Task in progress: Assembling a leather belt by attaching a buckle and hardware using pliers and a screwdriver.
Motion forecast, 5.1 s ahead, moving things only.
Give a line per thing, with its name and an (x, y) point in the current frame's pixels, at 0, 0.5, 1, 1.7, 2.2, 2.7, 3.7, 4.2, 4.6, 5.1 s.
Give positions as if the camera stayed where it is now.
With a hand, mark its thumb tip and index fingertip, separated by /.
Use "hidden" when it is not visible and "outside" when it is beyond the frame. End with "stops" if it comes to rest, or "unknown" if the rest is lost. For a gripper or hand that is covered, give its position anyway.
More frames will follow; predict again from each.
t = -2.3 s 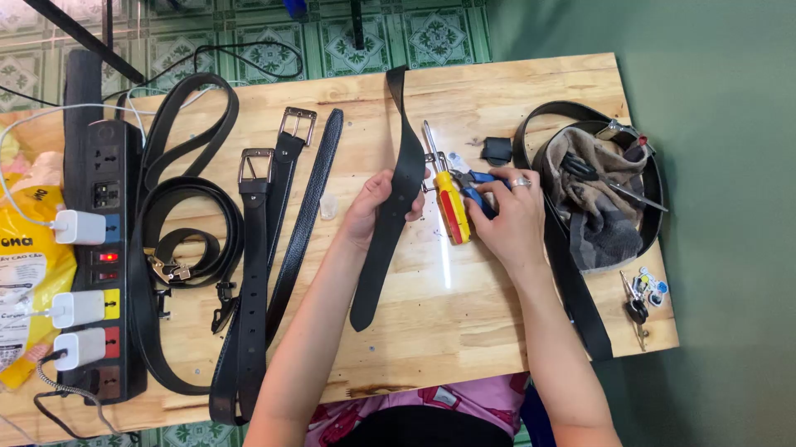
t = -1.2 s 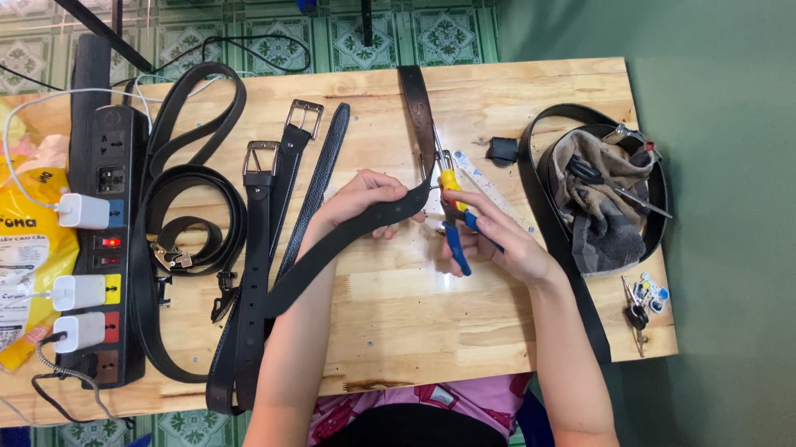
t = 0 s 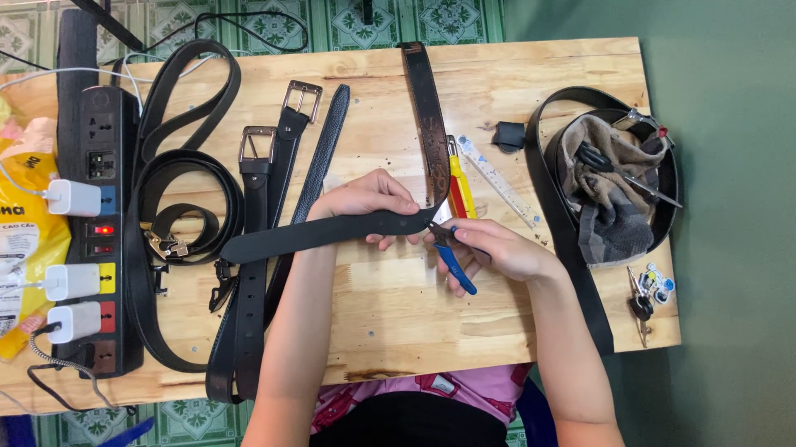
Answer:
black embossed leather belt strap: (430, 212) (428, 214) (427, 213) (437, 201) (438, 199) (437, 192) (440, 180) (445, 176) stops
blue-handled cutting pliers: (453, 250) (455, 251) (453, 250) (457, 244) (452, 247) (453, 240) (456, 230) (459, 228) stops
left hand: (416, 209)/(421, 223) (415, 209)/(419, 222) (417, 208)/(421, 221) (417, 202)/(419, 216) (421, 200)/(425, 212) (422, 195)/(432, 206) (432, 189)/(441, 193) (436, 195)/(443, 184) (443, 199)/(445, 178) (441, 211)/(441, 186)
right hand: (454, 234)/(427, 245) (450, 232)/(430, 249) (451, 231)/(432, 251) (454, 224)/(432, 244) (454, 224)/(426, 239) (456, 220)/(431, 230) (464, 210)/(429, 212) (467, 207)/(432, 210) (470, 206)/(438, 208) (471, 211)/(438, 216)

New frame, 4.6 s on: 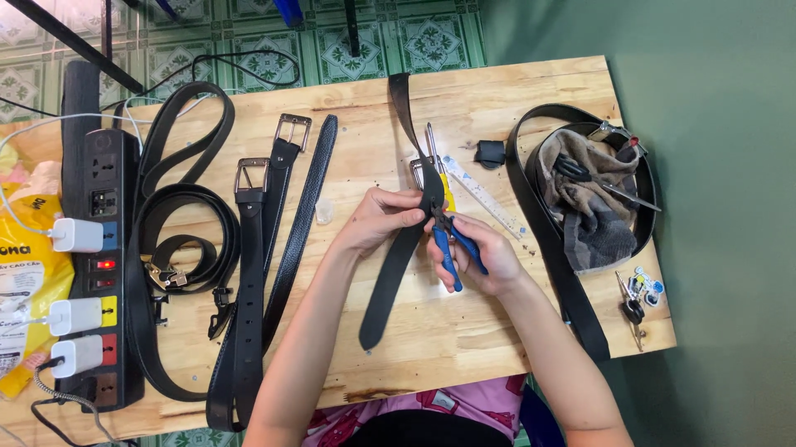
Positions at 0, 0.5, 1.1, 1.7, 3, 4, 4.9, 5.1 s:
left hand: (430, 216)/(430, 195) (429, 227)/(427, 203) (430, 232)/(428, 207) (428, 220)/(426, 203) (409, 210)/(417, 204) (419, 231)/(418, 204) (402, 221)/(412, 201) (403, 224)/(411, 200)

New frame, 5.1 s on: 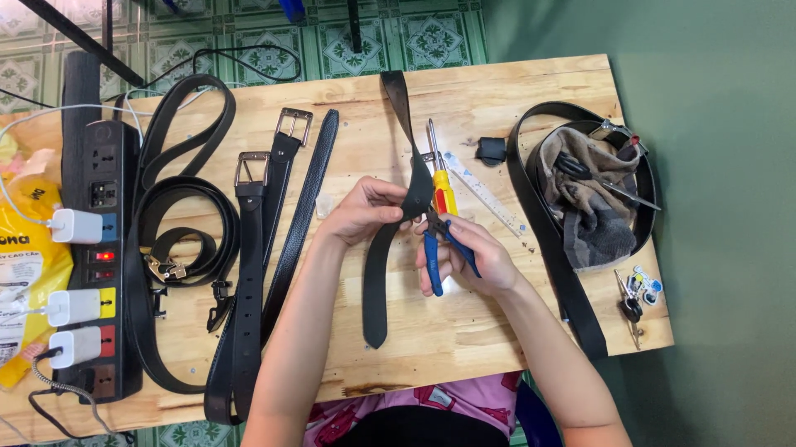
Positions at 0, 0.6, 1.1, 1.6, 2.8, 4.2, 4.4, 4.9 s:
black embossed leather belt strap: (419, 189) (420, 192) (418, 197) (416, 205) (412, 222) (412, 224) (414, 220) (421, 203)
blue-handled cutting pliers: (442, 243) (437, 246) (437, 248) (435, 248) (432, 258) (435, 259) (441, 258) (438, 247)
left hand: (403, 219)/(411, 196) (406, 225)/(413, 208) (404, 227)/(411, 207) (397, 223)/(404, 212) (392, 227)/(393, 233) (395, 227)/(397, 236) (393, 222)/(400, 229) (398, 214)/(415, 209)
right hand: (450, 227)/(416, 229) (446, 230)/(410, 232) (441, 232)/(408, 234) (439, 231)/(412, 240) (436, 243)/(410, 258) (436, 243)/(418, 262) (443, 241)/(422, 261) (443, 230)/(415, 239)

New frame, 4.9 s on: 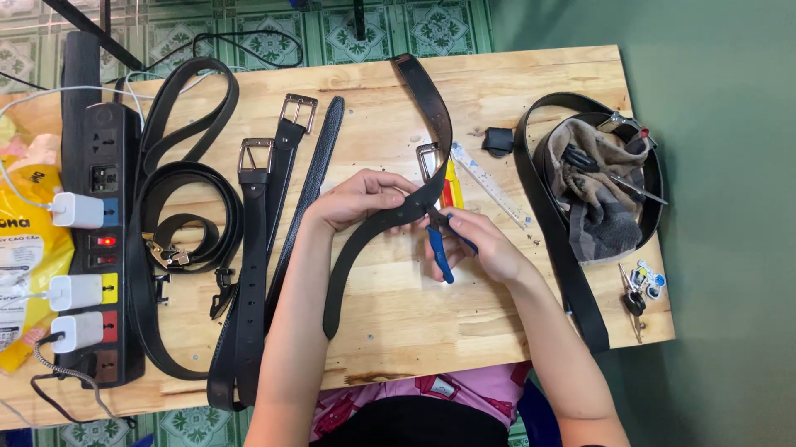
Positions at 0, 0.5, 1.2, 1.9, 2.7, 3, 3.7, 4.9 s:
black embossed leather belt strap: (429, 191) (423, 184) (423, 189) (412, 178) (417, 182) (419, 183) (424, 184) (422, 172)
left hand: (405, 202)/(422, 197) (404, 195)/(421, 190) (407, 201)/(423, 188) (399, 187)/(417, 170) (408, 191)/(415, 189) (413, 193)/(423, 186) (414, 199)/(422, 186) (413, 188)/(415, 189)

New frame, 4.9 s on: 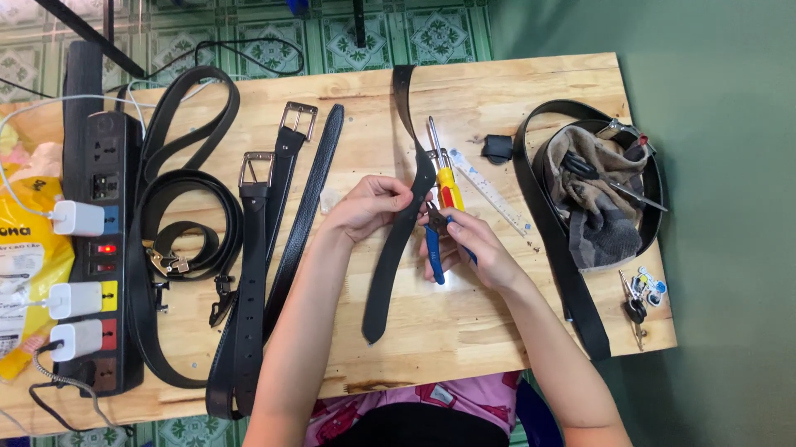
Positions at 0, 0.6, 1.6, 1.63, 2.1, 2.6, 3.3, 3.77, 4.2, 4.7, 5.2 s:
black embossed leather belt strap: (422, 181) (425, 183) (419, 181) (418, 181) (399, 171) (396, 166) (398, 174) (361, 161) (374, 158) (370, 147) (379, 148)
blue-handled cutting pliers: (442, 236) (480, 196) (486, 188) stops
yellow and red screwdriver: (446, 185) (446, 185) (448, 188) (447, 188) (445, 186) (445, 198) (439, 198) (439, 196) (441, 198) (429, 212) (428, 210)
left hand: (413, 197)/(415, 198) (417, 195)/(427, 178) (414, 194)/(423, 161) (415, 196)/(423, 162) (419, 175)/(417, 167) (419, 174)/(415, 175) (412, 170)/(414, 181) (364, 148)/(377, 162) (379, 157)/(390, 163) (372, 153)/(378, 136) (377, 156)/(389, 146)
right hand: (452, 224)/(419, 224) (472, 199)/(480, 174) (430, 222)/(441, 205) (429, 224)/(440, 205) (425, 222)/(436, 206) (445, 237)/(440, 202) (423, 233)/(428, 205) (425, 228)/(431, 207) (433, 236)/(429, 209) (441, 249)/(421, 228) (440, 236)/(427, 230)

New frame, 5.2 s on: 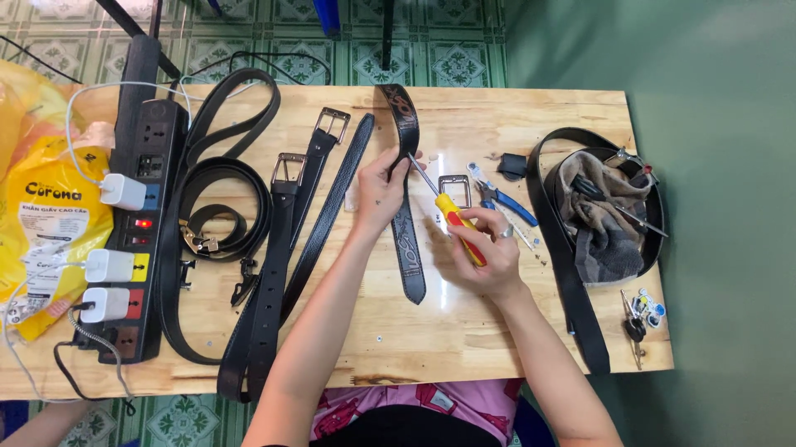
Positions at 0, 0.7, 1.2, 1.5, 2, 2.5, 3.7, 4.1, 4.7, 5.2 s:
black embossed leather belt strap: (407, 151) (424, 157) (453, 173) (444, 168) (444, 167) (450, 171) (408, 165) (418, 154) stops
yellow and red screwdriver: (449, 209) (453, 205) (453, 196) (447, 193) (442, 199) (453, 233) (472, 187) (457, 200) (450, 209) (452, 213)
left hand: (404, 159)/(416, 151) (415, 168)/(430, 157) (433, 190)/(450, 179) (437, 182)/(446, 166) (438, 170)/(449, 175) (441, 177)/(451, 184) (403, 172)/(422, 144) (424, 172)/(423, 140) (415, 154)/(414, 136) (416, 156)/(419, 135)
right hand: (458, 234)/(447, 226) (447, 223)/(453, 204) (448, 218)/(454, 199) (442, 217)/(447, 196) (439, 229)/(429, 222) (447, 265)/(435, 263) (464, 221)/(453, 220) (452, 233)/(443, 230) (451, 239)/(439, 238) (453, 245)/(446, 247)

